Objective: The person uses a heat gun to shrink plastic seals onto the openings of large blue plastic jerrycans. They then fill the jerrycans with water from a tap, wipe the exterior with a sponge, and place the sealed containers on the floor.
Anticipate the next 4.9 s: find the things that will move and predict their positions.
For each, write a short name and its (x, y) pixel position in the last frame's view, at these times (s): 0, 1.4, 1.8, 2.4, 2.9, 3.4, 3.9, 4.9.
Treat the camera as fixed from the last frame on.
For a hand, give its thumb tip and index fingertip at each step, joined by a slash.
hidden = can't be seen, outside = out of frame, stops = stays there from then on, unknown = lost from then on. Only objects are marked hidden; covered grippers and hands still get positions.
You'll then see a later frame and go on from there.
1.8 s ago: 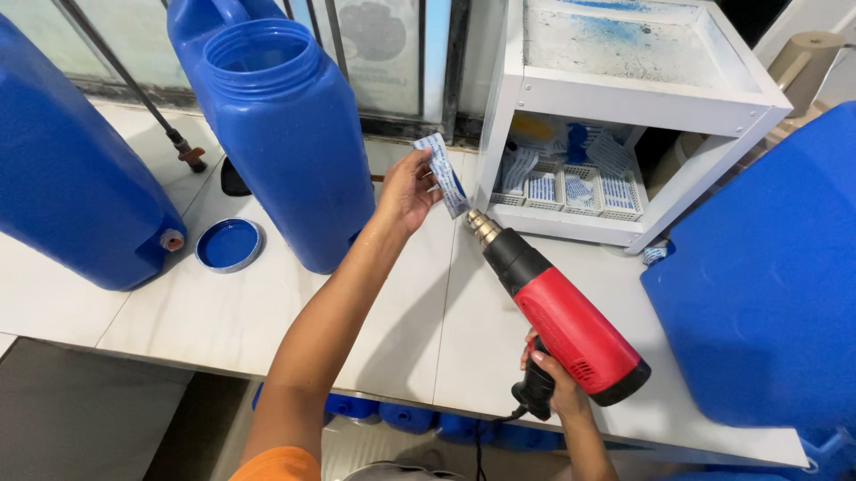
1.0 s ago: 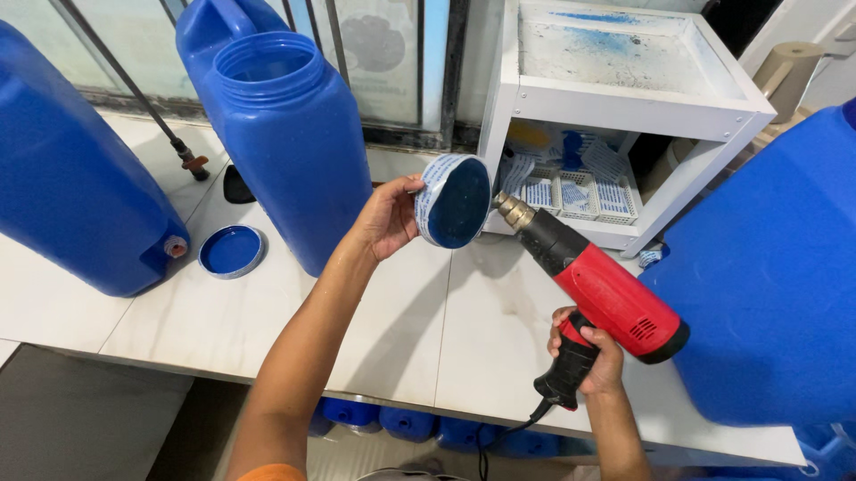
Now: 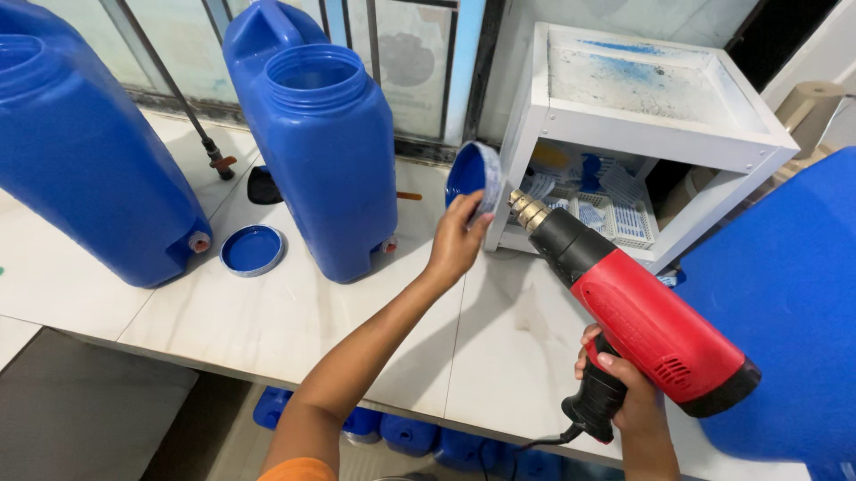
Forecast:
dark teal cap with seal: (475, 180) (332, 61) stops
blue cap with seal: (253, 250) hidden (216, 233) (222, 264) outside outside outside outside
left hand: (491, 215)/(487, 193) (287, 32)/(278, 35) (223, 193)/(218, 195) (211, 258)/(242, 267) outside/(53, 296) outside outside outside

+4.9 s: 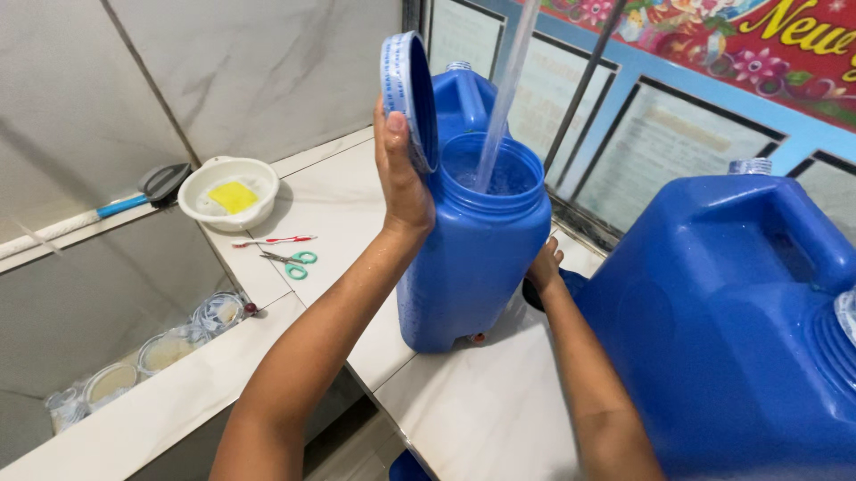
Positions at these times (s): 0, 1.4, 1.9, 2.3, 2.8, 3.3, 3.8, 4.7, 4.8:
left hand: (395, 120)/(404, 82) (411, 119)/(404, 73) stops
right hand: (504, 247)/(513, 220) (502, 249)/(515, 233) (502, 232)/(502, 218) (502, 241)/(505, 223) (508, 274)/(542, 243) (497, 257)/(513, 233) (503, 262)/(522, 235) (503, 261)/(523, 235) (506, 266)/(534, 240)

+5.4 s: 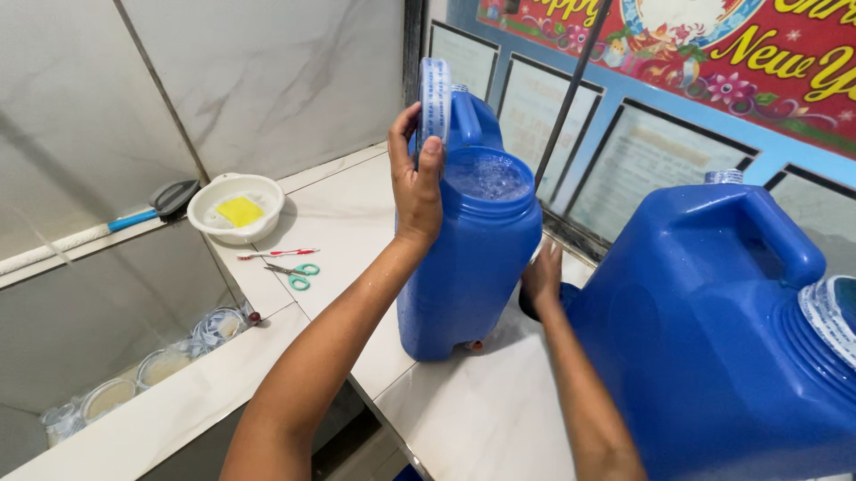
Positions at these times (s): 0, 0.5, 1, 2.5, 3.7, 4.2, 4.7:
blue cap with seal: (435, 114) (482, 176) (484, 171) (494, 180) (507, 185) (505, 190) (485, 209)
left hand: (435, 140)/(420, 106) (520, 194)/(502, 166) (529, 196)/(500, 165) (520, 216)/(487, 162) (530, 223)/(513, 169) (509, 230)/(504, 180) (465, 203)/(475, 180)
right hand: (527, 246)/(554, 218) (522, 162)/(487, 148) (526, 153)/(493, 146) (501, 161)/(478, 148) (514, 150)/(496, 138) (517, 169)/(497, 154) (474, 179)/(487, 163)

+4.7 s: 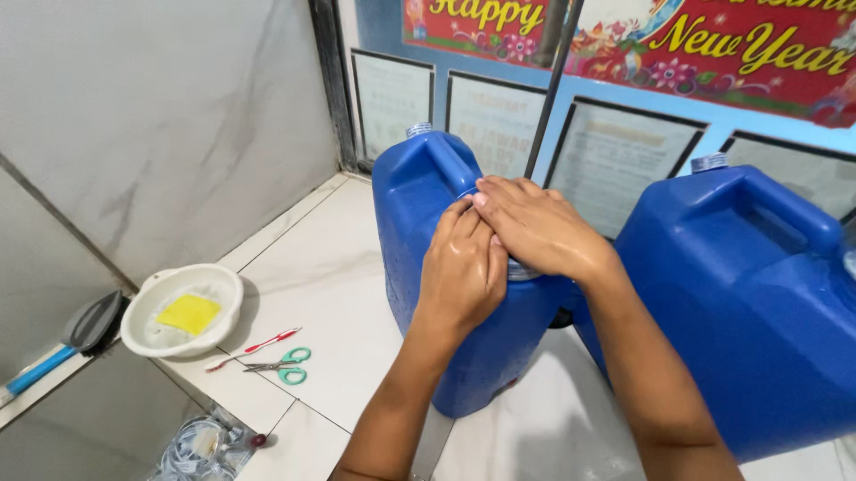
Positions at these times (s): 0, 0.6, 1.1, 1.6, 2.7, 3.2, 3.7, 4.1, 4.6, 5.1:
blue cap with seal: (508, 238) (523, 227) (513, 219) (505, 221) (517, 228) (511, 230) (524, 231) (516, 229) (513, 235) (514, 244)
left hand: (494, 239)/(495, 211) (486, 196)/(485, 178) (478, 223)/(458, 193) (453, 207)/(456, 179) (466, 201)/(423, 177) (477, 222)/(441, 185) (546, 263)/(529, 219) (570, 265)/(530, 225) (563, 265)/(524, 224) (529, 294)/(545, 235)
right hand: (485, 208)/(484, 185) (553, 188)/(539, 169) (517, 184)/(484, 172) (528, 194)/(503, 186) (545, 162)/(506, 185) (527, 189)/(508, 187) (514, 199)/(491, 187) (493, 199)/(469, 195) (501, 205)/(476, 198) (534, 207)/(505, 197)

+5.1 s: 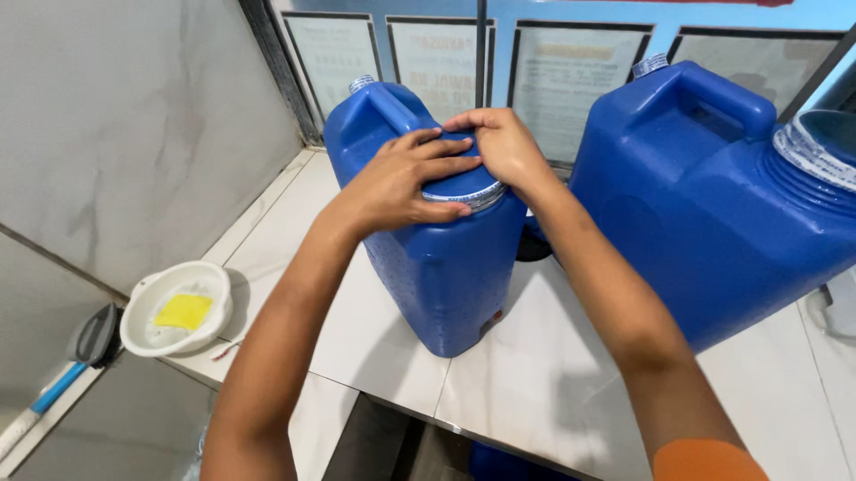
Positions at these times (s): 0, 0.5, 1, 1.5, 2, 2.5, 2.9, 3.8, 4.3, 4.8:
blue cap with seal: (455, 172) (461, 162) (458, 161) (454, 163) (456, 167) (454, 178) (423, 196) outside outside outside
large blue jerrycan: (435, 240) (435, 240) (435, 240) (435, 240) (435, 240) (428, 229) (439, 255) outside outside outside
left hand: (473, 216)/(481, 157) (501, 197)/(476, 149) (520, 180)/(469, 144) (498, 192)/(470, 150) (420, 162)/(435, 120) (419, 127)/(410, 116) (410, 153)/(402, 148) outside outside unknown
right hand: (476, 134)/(447, 130) (462, 134)/(433, 132) (426, 125)/(409, 126) (452, 127)/(428, 126) (521, 182)/(513, 160) (520, 293)/(501, 296) (522, 315)/(491, 316) outside outside outside

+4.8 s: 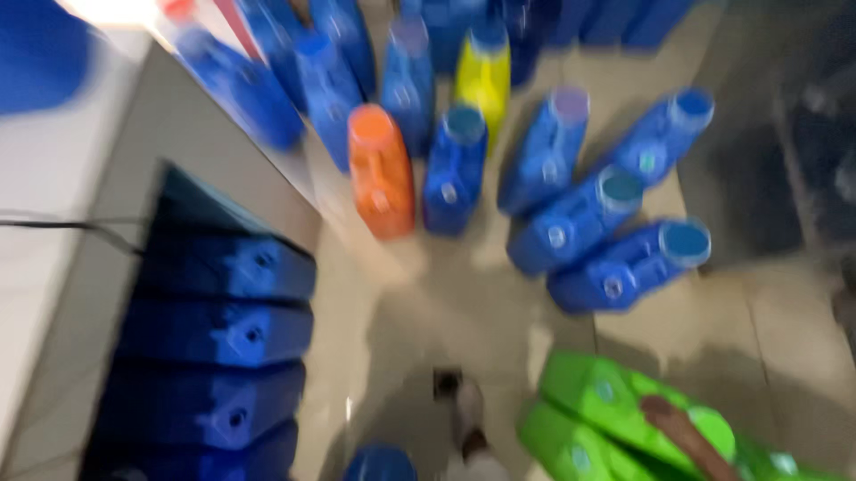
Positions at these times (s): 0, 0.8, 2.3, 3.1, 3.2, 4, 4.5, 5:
blue cap with seal: (445, 407) (502, 237) hidden hidden hidden hidden hidden hidden
large blue jerrycan: (428, 399) (470, 268) hidden hidden hidden hidden hidden hidden
right hand: (615, 394)/(612, 384) (647, 396)/(643, 402) unknown

